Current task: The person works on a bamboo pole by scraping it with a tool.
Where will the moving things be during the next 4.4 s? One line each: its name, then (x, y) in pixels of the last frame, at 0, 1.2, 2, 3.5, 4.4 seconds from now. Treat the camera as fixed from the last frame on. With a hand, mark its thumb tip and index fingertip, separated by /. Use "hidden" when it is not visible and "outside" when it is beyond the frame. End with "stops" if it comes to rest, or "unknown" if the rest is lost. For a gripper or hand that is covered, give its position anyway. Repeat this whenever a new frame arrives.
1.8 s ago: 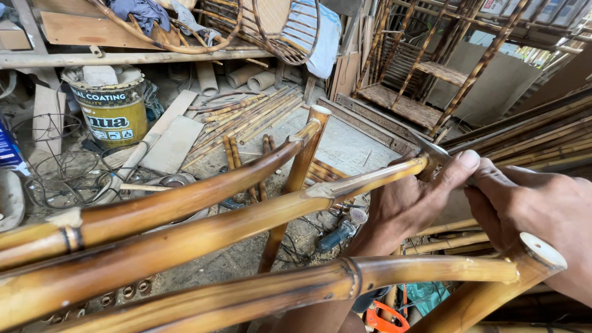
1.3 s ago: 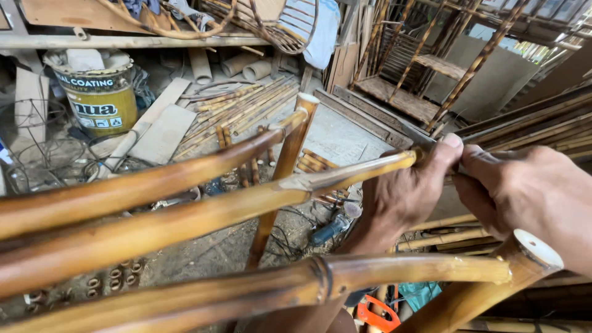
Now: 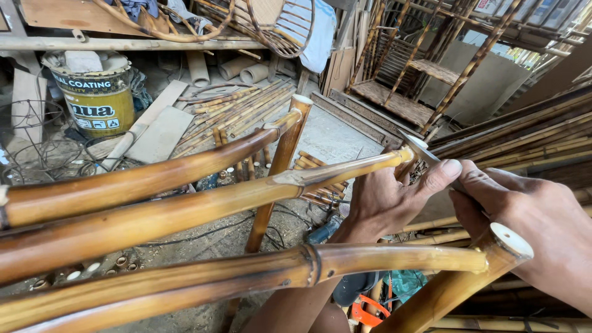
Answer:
metal carving knife: (457, 184) (459, 191) (455, 187) (451, 189) (436, 207)
bamboo frame with curved rails: (287, 183) (286, 190) (282, 200) (281, 185) (274, 187)
left hand: (452, 166)/(408, 186) (460, 162)/(428, 172) (445, 152)/(430, 172) (446, 157)/(435, 168) (451, 169)/(417, 184)
right hand: (458, 198)/(458, 189) (459, 211)/(457, 193) (452, 205)/(462, 198) (448, 204)/(446, 190) (427, 222)/(425, 197)

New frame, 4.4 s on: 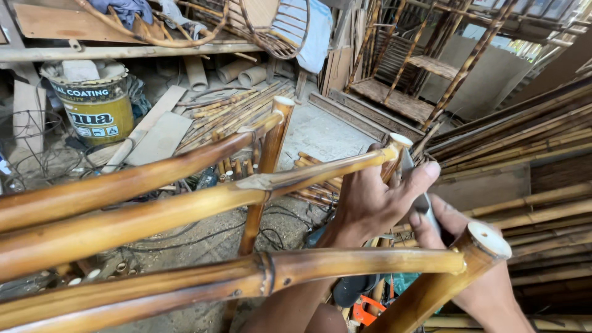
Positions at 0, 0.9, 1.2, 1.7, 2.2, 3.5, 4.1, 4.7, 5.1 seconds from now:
metal carving knife: (424, 205) (411, 230) (399, 233) (417, 190) (515, 236) (417, 140) (424, 141) (430, 142) (424, 148)
bamboo frame with curved rails: (254, 189) (264, 192) (262, 192) (266, 185) (296, 203) (341, 214) (344, 213) (334, 210) (330, 211)
left hand: (431, 167)/(399, 182) (400, 182)/(403, 191) (404, 177)/(401, 181) (412, 171)/(407, 173) (435, 183)/(427, 166) (400, 128)/(433, 177) (407, 128)/(431, 179) (401, 122)/(430, 181) (403, 125)/(425, 182)
right hand: (415, 221)/(414, 196) (416, 224)/(403, 211) (404, 212)/(394, 223) (419, 200)/(425, 208) (450, 196)/(462, 227) (437, 151)/(464, 162) (424, 148)/(451, 165) (436, 143)/(485, 155) (441, 145)/(492, 157)

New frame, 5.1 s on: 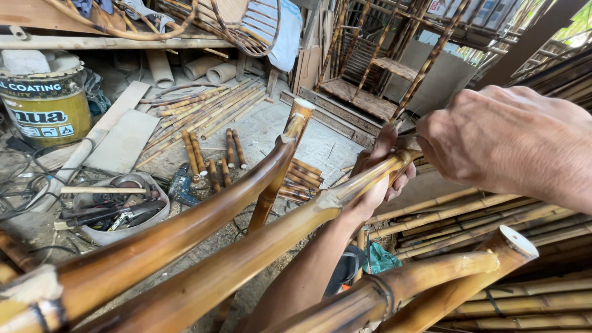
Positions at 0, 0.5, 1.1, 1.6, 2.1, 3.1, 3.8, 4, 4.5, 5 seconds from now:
metal carving knife: (411, 142) (414, 141) (402, 135) (413, 141) (420, 140) (403, 134) (399, 136) (403, 136) (420, 149) (421, 153)
bamboo frame with curved rails: (326, 203) (321, 205) (313, 197) (313, 203) (308, 205) (313, 215) (300, 202) (309, 203) (310, 204) (299, 208)
left hand: (390, 123)/(409, 173) (394, 125)/(405, 169) (383, 120)/(401, 167) (395, 123)/(402, 161) (387, 121)/(410, 172) (394, 131)/(405, 162) (389, 123)/(401, 164) (395, 126)/(404, 166) (402, 119)/(411, 173) (406, 127)/(411, 167)
right hand: (426, 139)/(467, 149) (435, 161)/(456, 162) (429, 160)/(449, 155) (417, 158)/(439, 151) (433, 151)/(448, 148) (426, 142)/(440, 145) (423, 154)/(442, 155) (434, 159)/(447, 157) (426, 162)/(451, 156) (424, 175)/(445, 164)

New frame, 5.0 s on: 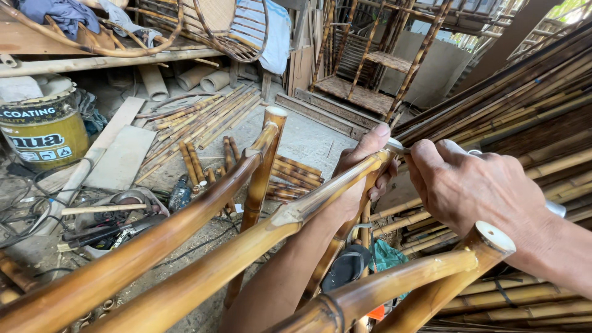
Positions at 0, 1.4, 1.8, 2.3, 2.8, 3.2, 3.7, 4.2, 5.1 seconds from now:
metal carving knife: (407, 152) (403, 125) (379, 145) (373, 146) (382, 144) (383, 145) (452, 126) (422, 176) (469, 177)
bamboo frame with curved rails: (285, 219) (282, 217) (279, 218) (291, 221) (304, 224) (308, 227) (287, 210) (253, 213) (255, 208)
left hand: (387, 127)/(396, 168) (384, 176)/(377, 151) (394, 172)/(350, 134) (393, 171)/(369, 138) (393, 167)/(381, 147) (396, 172)/(376, 137) (394, 157)/(381, 160) (401, 182)/(394, 184) (393, 179)/(378, 141)
right hand: (411, 174)/(432, 162) (418, 123)/(449, 118) (401, 118)/(443, 145) (395, 129)/(408, 129) (399, 134)/(417, 135) (403, 132)/(425, 132) (450, 127)/(447, 128) (424, 190)/(413, 184) (460, 188)/(463, 162)

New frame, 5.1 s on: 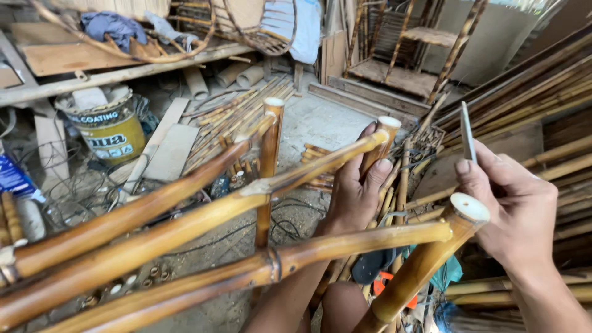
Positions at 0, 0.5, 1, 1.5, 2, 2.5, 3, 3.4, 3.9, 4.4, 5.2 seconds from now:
metal carving knife: (470, 155) (407, 258) (379, 293) (372, 307) (453, 267) (553, 321) (521, 331) outside (441, 301) (438, 319) (551, 240)
bamboo frame with curved rails: (255, 192) (245, 190) (217, 173) (224, 181) (244, 190) (316, 205) (318, 209) (326, 166) (338, 163) (341, 170) (343, 165)
left hand: (384, 160)/(373, 124) (298, 247)/(224, 244) (57, 229)/outside (136, 232)/(68, 220) (401, 278)/(376, 235) outside/(448, 326) outside (416, 264)/(405, 279) (418, 252)/(410, 261) (418, 264)/(404, 272) (416, 257)/(405, 271)
right hand: (459, 167)/(464, 139) (394, 236)/(396, 229) (351, 250)/(340, 242) (338, 255)/(337, 265) (444, 272)/(426, 256) outside/(548, 319) unknown

